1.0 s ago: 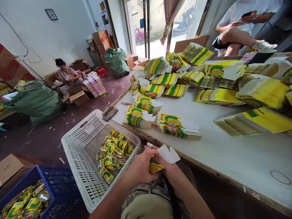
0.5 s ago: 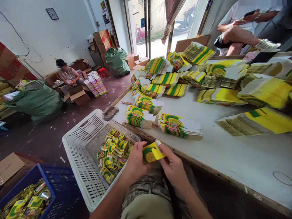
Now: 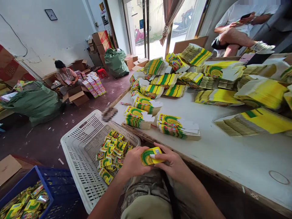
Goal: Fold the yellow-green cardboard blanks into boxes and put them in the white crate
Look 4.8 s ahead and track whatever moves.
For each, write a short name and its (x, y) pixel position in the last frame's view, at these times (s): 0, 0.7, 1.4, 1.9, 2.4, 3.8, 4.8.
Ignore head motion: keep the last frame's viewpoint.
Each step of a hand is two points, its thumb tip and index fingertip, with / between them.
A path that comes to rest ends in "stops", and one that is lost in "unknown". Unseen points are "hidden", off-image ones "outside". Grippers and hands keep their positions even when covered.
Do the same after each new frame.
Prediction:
yellow-green cardboard box blank: (176, 123) (171, 123) (135, 148) (138, 148) (143, 149) (152, 161) hidden
left hand: (151, 166)/(150, 149) (128, 155)/(124, 144) (132, 140)/(140, 143) (126, 143)/(140, 143) (138, 144)/(140, 145) (154, 169)/(152, 148) (127, 150)/(123, 137)
right hand: (155, 163)/(151, 160) (178, 127)/(179, 121) (145, 167)/(147, 155) (138, 167)/(142, 157) (149, 157)/(148, 157) (157, 161)/(147, 151) (172, 130)/(175, 121)

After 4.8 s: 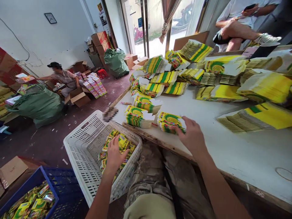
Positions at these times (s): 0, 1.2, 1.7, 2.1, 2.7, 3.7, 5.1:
yellow-green cardboard box blank: (172, 121) (147, 147) (154, 153) (162, 161) (152, 154) hidden hidden
yellow-green cardboard box blank: hidden (177, 124) (177, 124) (177, 124) (177, 124) (172, 124) (148, 146)
left hand: (128, 149)/(124, 136) (142, 145)/(146, 142) (158, 178)/(151, 144) (164, 175)/(159, 151) (151, 163)/(149, 149) (128, 151)/(124, 141) (143, 145)/(147, 144)
right hand: (173, 128)/(176, 119) (152, 155)/(152, 150) (157, 160)/(151, 162) (156, 155)/(150, 146) (156, 160)/(150, 149) (181, 123)/(179, 121) (151, 156)/(152, 150)

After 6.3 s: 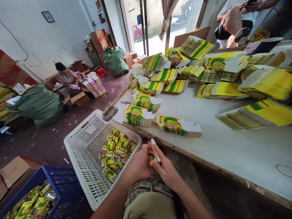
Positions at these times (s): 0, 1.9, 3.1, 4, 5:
yellow-green cardboard box blank: (177, 123) (145, 143) (148, 144) (160, 157) (152, 150)
left hand: (154, 166)/(153, 151) (144, 145)/(152, 138) (142, 143)/(144, 141) (157, 164)/(157, 150) (151, 155)/(147, 143)
right hand: (151, 158)/(147, 144) (155, 148)/(158, 140) (161, 148)/(157, 148) (155, 155)/(153, 139) (151, 159)/(156, 135)

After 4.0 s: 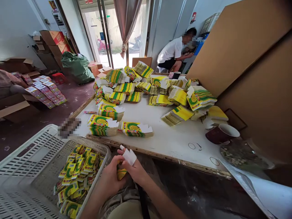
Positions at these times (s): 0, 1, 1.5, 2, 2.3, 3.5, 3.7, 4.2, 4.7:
yellow-green cardboard box blank: (125, 164) (118, 160) hidden hidden hidden hidden hidden hidden hidden
yellow-green cardboard box blank: (136, 128) (136, 128) (132, 127) (108, 151) (101, 156) (124, 163) (120, 162) (118, 159) (118, 159)
left hand: (124, 173)/(123, 159) (118, 166)/(114, 154) (95, 165)/(90, 157) (108, 153)/(114, 143) (98, 147)/(105, 149) (121, 171)/(122, 158) (121, 173)/(119, 154) (120, 166)/(116, 153) (119, 166)/(117, 152)
right hand: (120, 164)/(118, 148) (118, 169)/(121, 144) (137, 132)/(134, 129) (118, 155)/(122, 148) (106, 178)/(111, 162) (119, 157)/(115, 151) (116, 171)/(114, 152) (126, 161)/(122, 156) (120, 166)/(119, 145)

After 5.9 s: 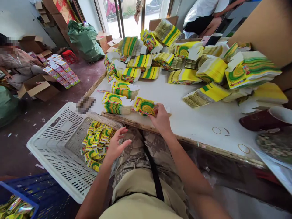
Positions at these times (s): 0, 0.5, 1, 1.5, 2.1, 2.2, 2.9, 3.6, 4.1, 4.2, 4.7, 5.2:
yellow-green cardboard box blank: (146, 106) (124, 128) (130, 131) (141, 136) (135, 140) (137, 138) (133, 137) hidden hidden hidden hidden hidden
yellow-green cardboard box blank: hidden (153, 107) (153, 107) (153, 107) (153, 107) (153, 107) (153, 107) (149, 104) (117, 132) (124, 130) (135, 134) (143, 142)
left hand: (130, 139)/(126, 128) (121, 123)/(124, 124) (113, 131)/(118, 122) (142, 148)/(136, 130) (137, 147)/(137, 135) (135, 146)/(133, 131) (134, 144)/(132, 133) (134, 144)/(131, 133) (112, 129)/(122, 125) (118, 133)/(125, 128) (134, 148)/(127, 124) (143, 151)/(141, 136)
right hand: (149, 115)/(152, 105) (127, 142)/(127, 131) (140, 133)/(135, 132) (140, 133)/(138, 126) (135, 142)/(131, 131) (140, 138)/(136, 128) (135, 144)/(134, 139) (154, 111)/(156, 105) (122, 151)/(123, 137) (129, 141)/(130, 135) (141, 137)/(135, 139) unknown

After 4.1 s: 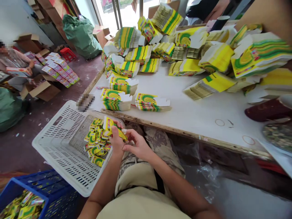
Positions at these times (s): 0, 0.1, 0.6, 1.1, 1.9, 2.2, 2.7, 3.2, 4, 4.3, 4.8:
yellow-green cardboard box blank: (114, 128) (121, 127) (132, 130) (141, 138) (133, 133) (131, 132) hidden hidden hidden hidden hidden
yellow-green cardboard box blank: (151, 100) (151, 100) (151, 100) (151, 100) (151, 100) (151, 100) (148, 99) (119, 130) (133, 129) (139, 134) (135, 133)
left hand: (110, 126)/(120, 122) (116, 130)/(124, 124) (133, 144)/(125, 120) (142, 147)/(139, 132) (134, 140)/(130, 128) (134, 139)/(129, 128) (118, 134)/(114, 128) (108, 126)/(125, 121) (136, 143)/(127, 122) (140, 144)/(134, 127) (135, 141)/(130, 124)
right hand: (120, 148)/(122, 133) (127, 138)/(128, 131) (139, 133)/(133, 135) unknown

